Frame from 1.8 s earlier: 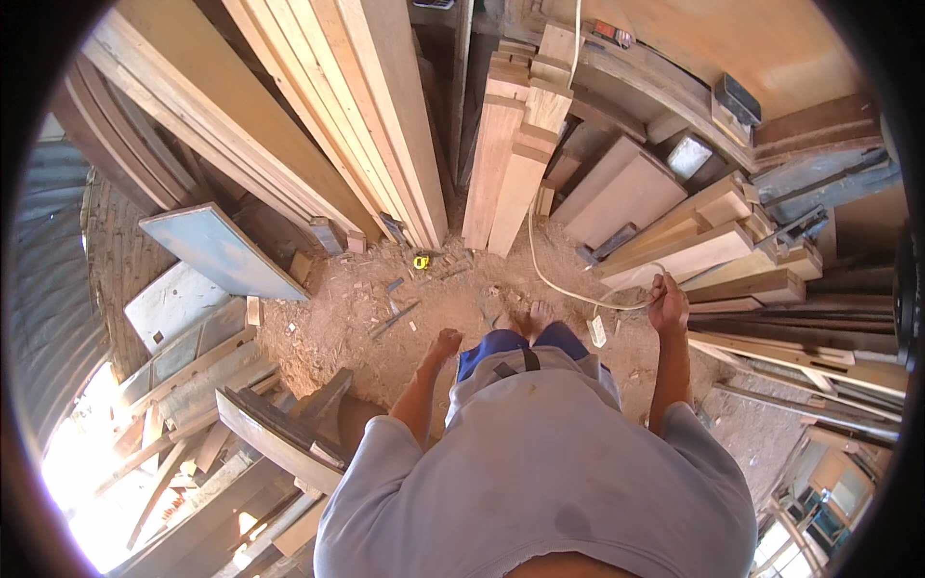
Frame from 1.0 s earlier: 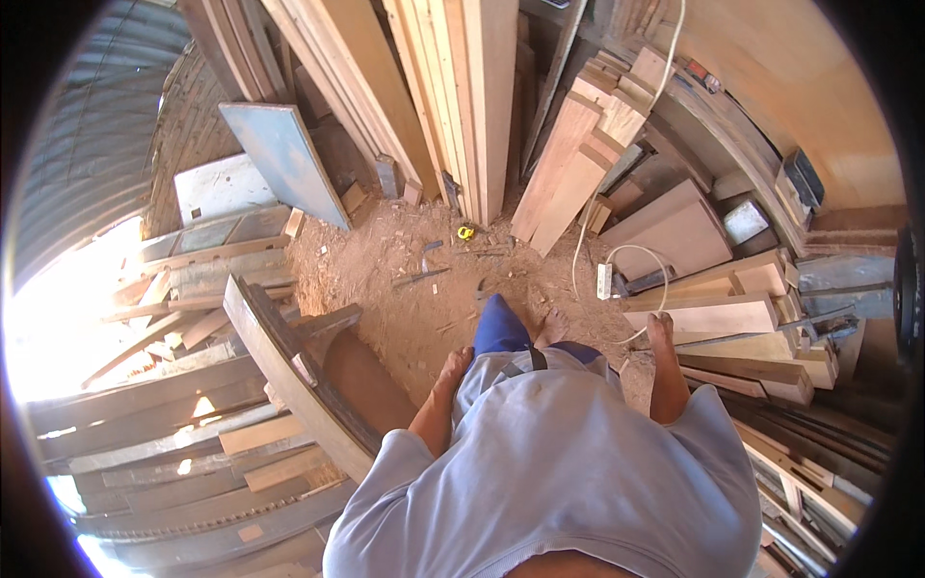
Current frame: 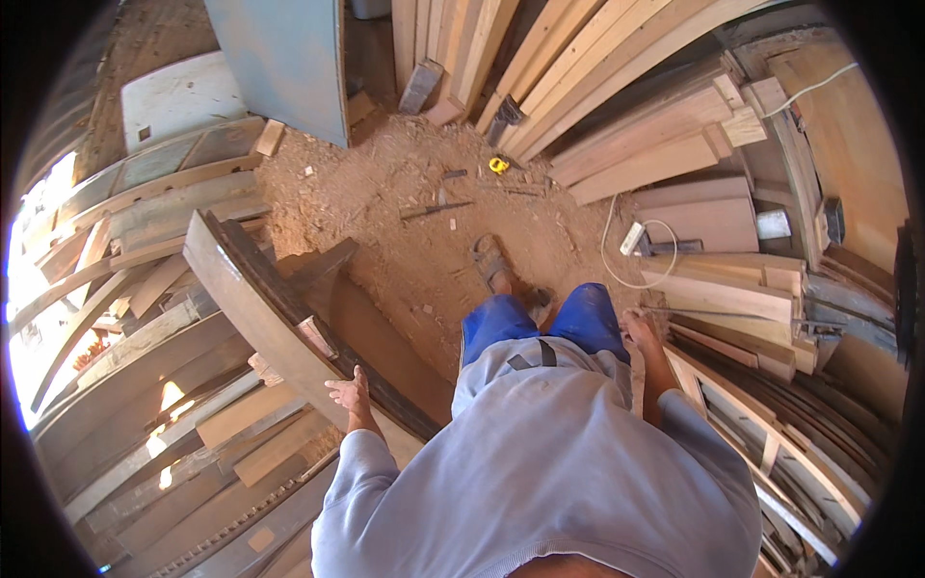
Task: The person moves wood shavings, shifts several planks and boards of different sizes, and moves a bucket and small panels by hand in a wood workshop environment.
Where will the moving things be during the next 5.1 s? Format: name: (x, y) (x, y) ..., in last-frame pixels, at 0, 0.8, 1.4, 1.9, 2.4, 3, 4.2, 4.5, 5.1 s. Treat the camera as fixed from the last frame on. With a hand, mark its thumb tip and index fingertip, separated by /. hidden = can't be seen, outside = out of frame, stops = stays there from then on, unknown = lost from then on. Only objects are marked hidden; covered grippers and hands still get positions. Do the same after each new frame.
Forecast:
wooden-handled chisel: (435, 210) (435, 210) (435, 210) (435, 210) (435, 210) (435, 210) (429, 212) (433, 209) (404, 127)
metal try square: (445, 184) (445, 184) (445, 184) (445, 184) (445, 184) (445, 184) (455, 212) (460, 204) (421, 141)
left hand: (358, 367)/(327, 384) (353, 369)/(323, 381) (405, 348)/(399, 349) (515, 318)/(484, 317) (484, 309)/(457, 311) (474, 312)/(449, 313) (453, 327)/(427, 320) stops
right hand: (625, 312)/(623, 314) (597, 316)/(593, 318) (569, 238)/(570, 244) (543, 136)/(547, 125) (513, 121)/(524, 110) (509, 106)/(514, 96) (456, 210)/(454, 188) (464, 196)/(462, 185) (447, 129)/(448, 119)

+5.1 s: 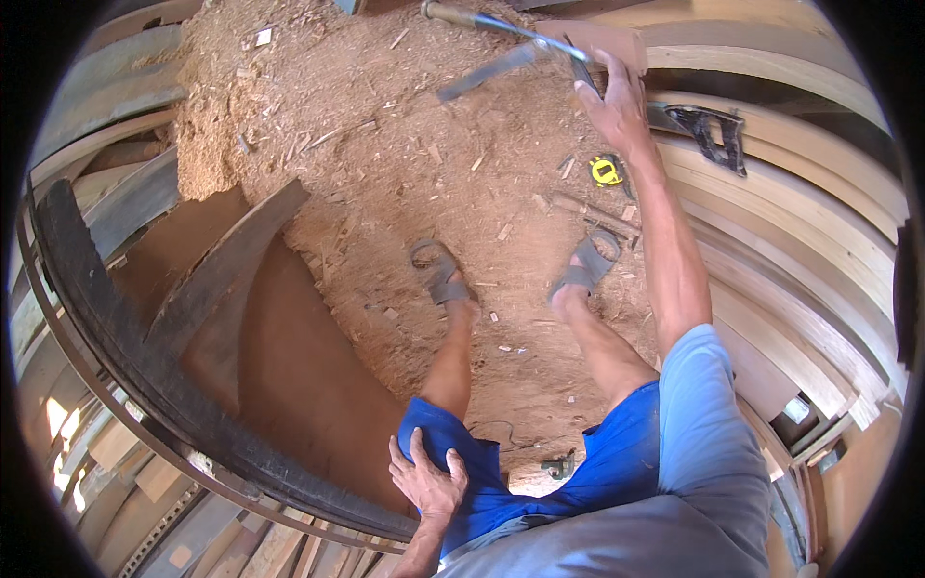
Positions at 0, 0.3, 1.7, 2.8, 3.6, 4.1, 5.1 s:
wooden-handled chisel: (494, 25) (455, 83) stops
metal try square: (506, 64) (453, 51) stops
yellow tape measure: (606, 171) (606, 171) (606, 171) (558, 35) (545, 46) stops
wooden-handled hammer: (598, 217) (614, 221) (514, 36) stops
small thin dark tool: (567, 165) (567, 165) (576, 209) (614, 44) hidden hidden hidden
left hand: (451, 456)/(416, 433) (449, 458)/(414, 433) (454, 454)/(421, 429) (460, 447)/(429, 426) (405, 475)/(393, 443) (283, 469)/(275, 434) (422, 463)/(419, 440)
right hand: (587, 84)/(599, 67) (587, 214)/(590, 196) (584, 217)/(591, 198) (620, 81)/(631, 33) (678, 374)/(676, 374) (597, 369)/(591, 375) (665, 411)/(663, 408)

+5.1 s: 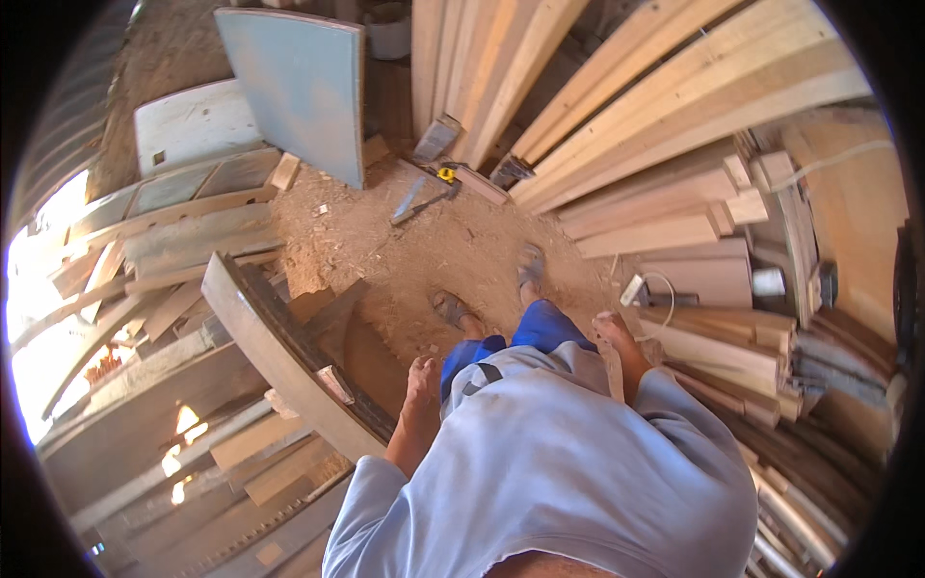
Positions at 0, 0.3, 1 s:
left hand: (433, 360)/(434, 357) (465, 345)/(463, 342) (388, 429)/(375, 445)
right hand: (592, 319)/(593, 320) (595, 248)/(591, 248) (511, 203)/(515, 208)

